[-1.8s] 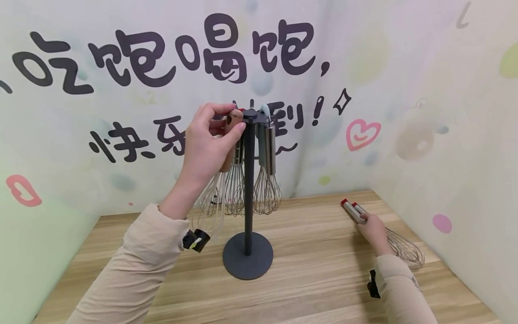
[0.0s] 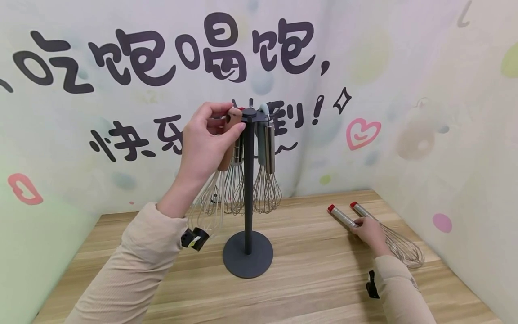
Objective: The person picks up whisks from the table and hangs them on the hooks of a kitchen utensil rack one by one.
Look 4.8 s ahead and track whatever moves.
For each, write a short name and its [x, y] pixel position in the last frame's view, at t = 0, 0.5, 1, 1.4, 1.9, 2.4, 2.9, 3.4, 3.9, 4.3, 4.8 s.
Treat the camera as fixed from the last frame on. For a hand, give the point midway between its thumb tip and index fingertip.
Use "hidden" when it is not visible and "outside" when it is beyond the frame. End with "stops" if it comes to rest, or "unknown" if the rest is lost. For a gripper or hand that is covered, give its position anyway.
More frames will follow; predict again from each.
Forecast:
small steel whisk with red cap: [355, 229] [355, 219] [349, 205] [342, 195] [331, 182] [323, 171] [317, 165] [313, 162] [308, 165] [303, 167] [298, 171]
left hand: [237, 116] [237, 116] [238, 116] [239, 115] [242, 115] [247, 116] stops
right hand: [352, 226] [352, 217] [345, 200] [339, 188] [327, 176] [318, 167] [313, 161] [310, 158] [307, 163] [302, 166] [295, 170]

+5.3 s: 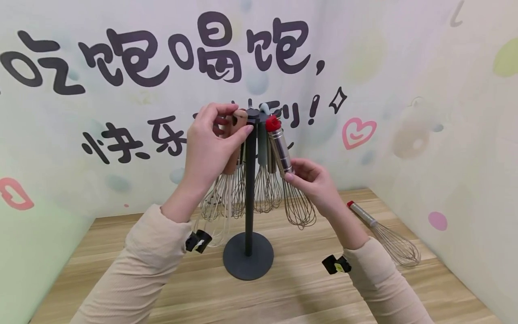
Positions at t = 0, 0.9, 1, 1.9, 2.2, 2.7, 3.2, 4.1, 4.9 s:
small steel whisk with red cap: [287, 172] [288, 172] [288, 172] [289, 170] [292, 169] [295, 166] stops
dark gray utensil rack: [249, 191] [251, 191] [251, 190] [251, 191] [253, 191] [256, 192] [257, 192] [262, 193] [265, 194]
left hand: [244, 118] [238, 114] [238, 114] [239, 115] [243, 116] [248, 118] [243, 118] [257, 122] [263, 123]
right hand: [284, 171] [284, 170] [284, 170] [286, 169] [287, 167] [293, 165] stops

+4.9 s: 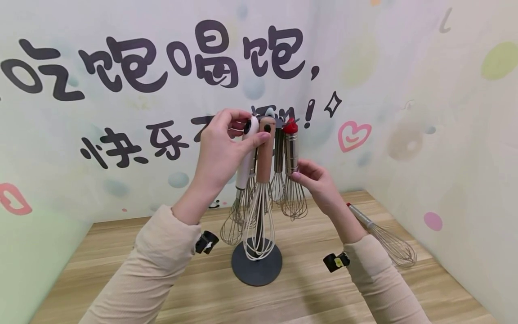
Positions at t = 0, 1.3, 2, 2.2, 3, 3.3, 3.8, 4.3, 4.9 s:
right hand: [292, 169] [348, 188] [363, 208] [364, 210] [365, 215] [365, 216] [363, 219] [361, 223] [359, 225]

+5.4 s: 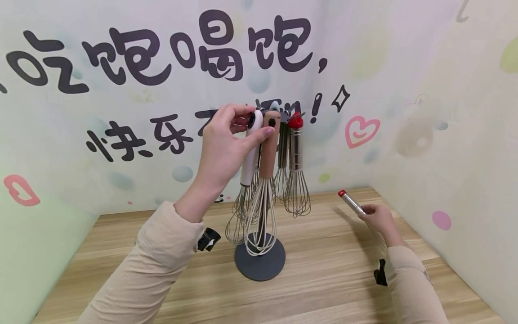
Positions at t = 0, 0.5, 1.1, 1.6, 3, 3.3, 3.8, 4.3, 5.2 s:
large steel whisk with red cap: [372, 224] [364, 209] [356, 193] [351, 182] [328, 171] [323, 174] [319, 177] [320, 178] [322, 180]
right hand: [359, 212] [356, 196] [352, 177] [347, 168] [322, 156] [317, 159] [312, 162] stops

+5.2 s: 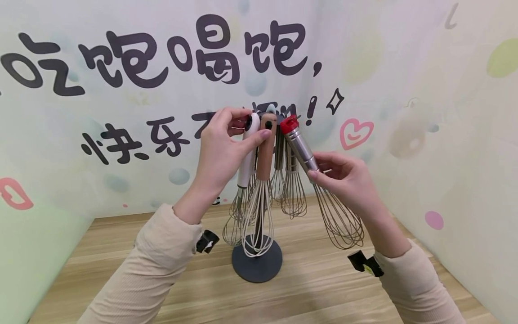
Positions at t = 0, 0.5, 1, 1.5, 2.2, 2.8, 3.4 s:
large steel whisk with red cap: [318, 181] [309, 183] [298, 183] [291, 183] [285, 183] [281, 182] [279, 180]
right hand: [307, 167] [299, 169] [292, 170] [286, 172] [283, 175] [284, 175] [287, 174]

